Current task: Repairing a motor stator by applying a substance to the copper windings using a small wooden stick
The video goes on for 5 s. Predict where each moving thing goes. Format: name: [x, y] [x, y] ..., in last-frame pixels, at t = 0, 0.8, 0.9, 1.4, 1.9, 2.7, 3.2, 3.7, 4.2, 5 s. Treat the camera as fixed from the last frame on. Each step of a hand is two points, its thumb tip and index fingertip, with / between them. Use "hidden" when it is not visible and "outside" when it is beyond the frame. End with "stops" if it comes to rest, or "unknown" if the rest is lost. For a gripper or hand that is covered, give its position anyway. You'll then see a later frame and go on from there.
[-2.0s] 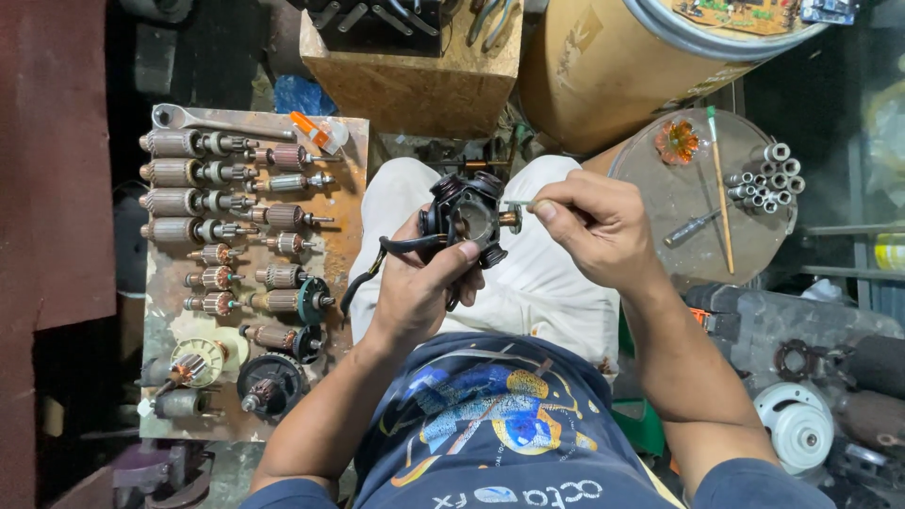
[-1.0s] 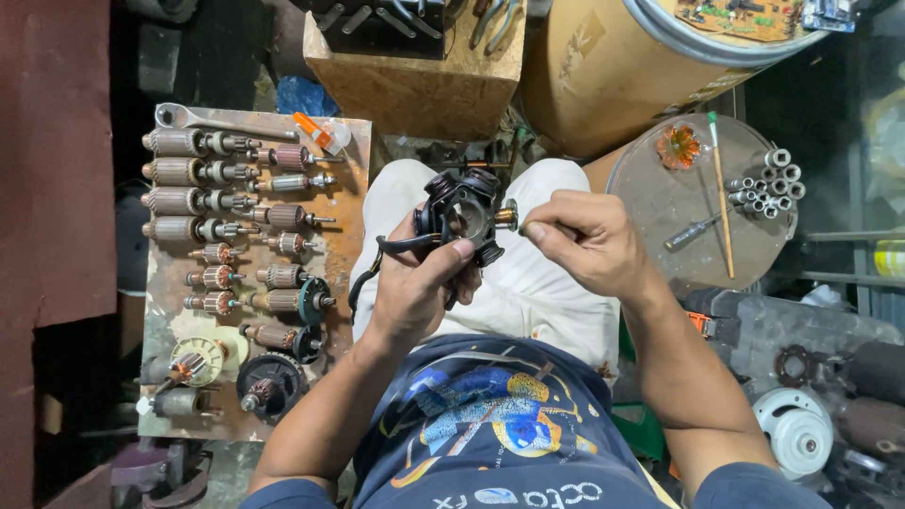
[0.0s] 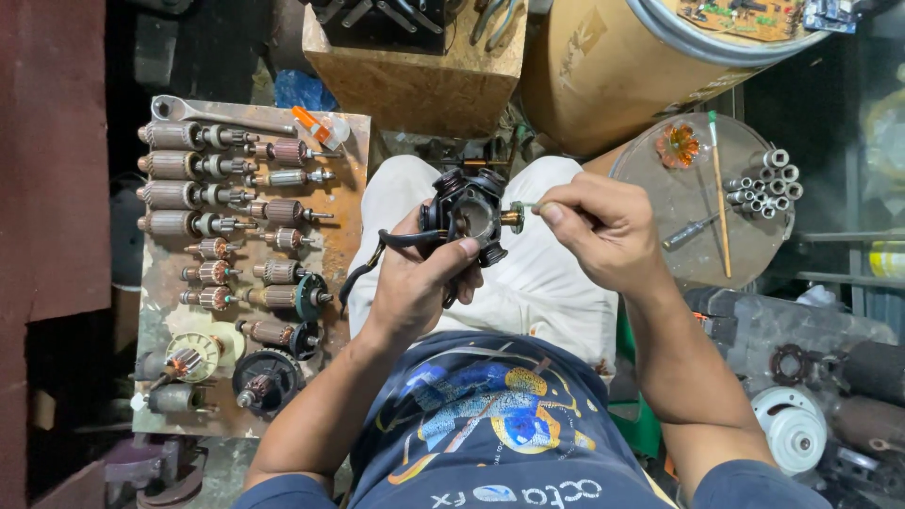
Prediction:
small thin stick tool: [532, 205] [530, 203] [524, 207] [523, 232] [530, 207] stops
right hand: [547, 207]/[538, 219] [544, 204]/[536, 216] [540, 206]/[533, 221] [540, 231]/[536, 245] [545, 207]/[538, 222] stops

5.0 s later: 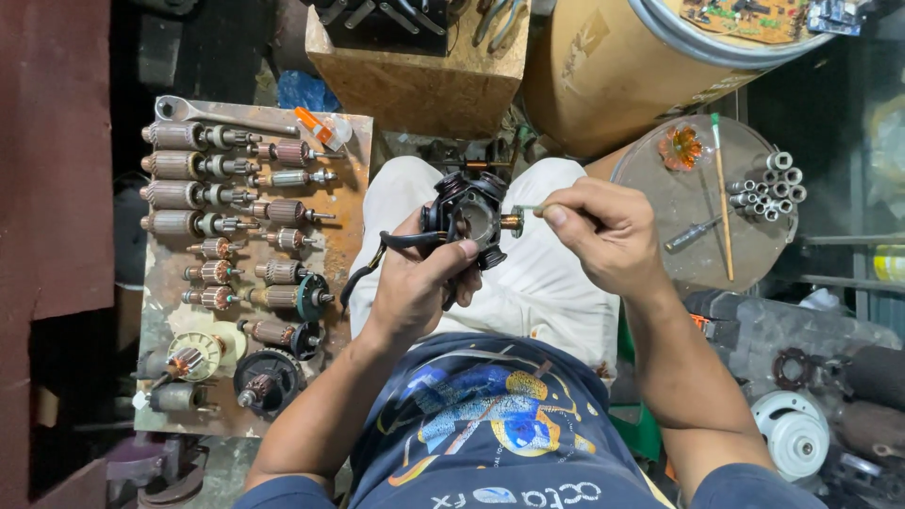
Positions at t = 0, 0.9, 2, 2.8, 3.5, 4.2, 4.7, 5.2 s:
small thin stick tool: [532, 208] [529, 208] [537, 231] [530, 238] [543, 197] [532, 237] [536, 220] [535, 211]
right hand: [550, 209]/[541, 221] [546, 209]/[538, 220] [558, 233]/[552, 248] [547, 238]/[542, 254] [560, 201]/[553, 216] [550, 238]/[545, 252] [554, 224]/[549, 239] [553, 213]/[549, 228]

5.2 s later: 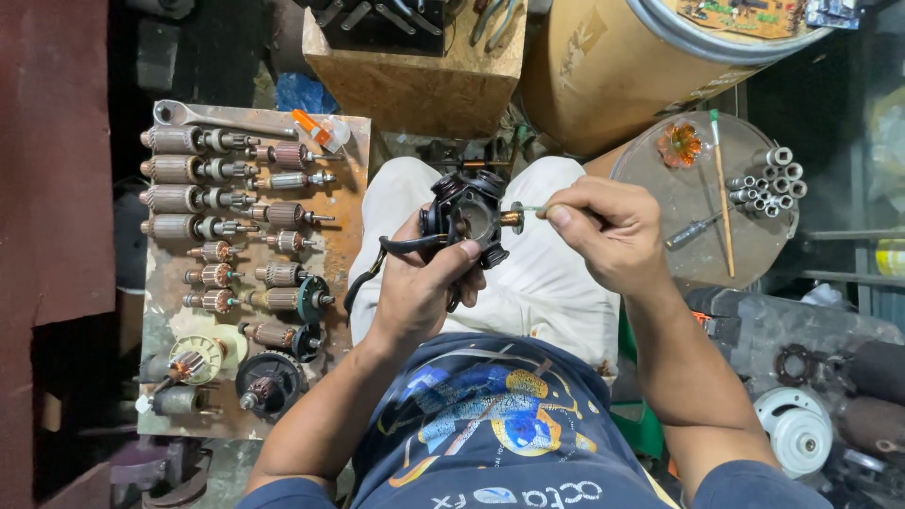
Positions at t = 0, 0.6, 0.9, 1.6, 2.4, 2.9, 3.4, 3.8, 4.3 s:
black motor stator with cable: [467, 216] [466, 212] [466, 211] [459, 205] [563, 165] [675, 147] [697, 126] [680, 120] [666, 116]
long wooden paintbrush with green bristles: [723, 194] [723, 194] [723, 194] [723, 194] [723, 194] [723, 194] [723, 194] [708, 204] [759, 190]
left hand: [474, 240]/[463, 230] [466, 239]/[461, 227] [466, 240]/[459, 227] [460, 227]/[453, 215] [558, 192]/[552, 180] [665, 168]/[656, 159] [687, 148]/[677, 136] [673, 139]/[662, 130] [660, 135]/[650, 127]
right hand: [551, 211]/[547, 227] [542, 206]/[534, 218] [548, 213]/[542, 223] [536, 214]/[524, 213] [588, 207]/[599, 167] [724, 186]/[717, 179] [726, 203]/[703, 204] [708, 194]/[694, 192] [712, 161]/[713, 156]

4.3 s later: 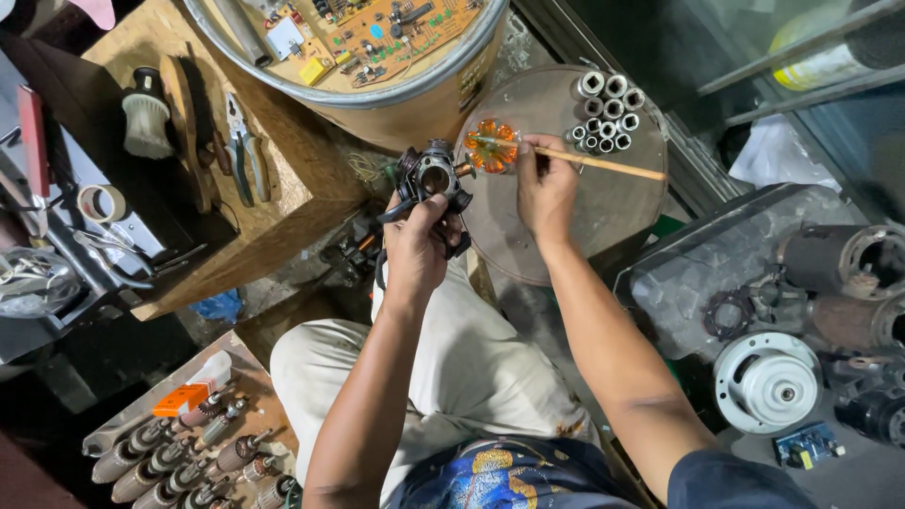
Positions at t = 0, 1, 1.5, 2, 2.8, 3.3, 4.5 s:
black motor stator with cable: [433, 177] [438, 169] [446, 165] [447, 165] [446, 164] [445, 167] [437, 162]
long wooden paintbrush with green bristles: [570, 157] [617, 186] [653, 233] [648, 241] [648, 247] [646, 254] [682, 231]
left hand: [440, 197]/[430, 192] [446, 182]/[436, 181] [454, 179]/[445, 176] [457, 179]/[449, 178] [453, 178]/[443, 178] [454, 180]/[443, 179] [445, 177]/[437, 184]
right hand: [524, 146]/[522, 141] [538, 159]/[542, 151] [554, 194]/[563, 185] [552, 189]/[555, 188] [543, 193]/[546, 192] [543, 194]/[540, 193] [584, 180]/[588, 180]

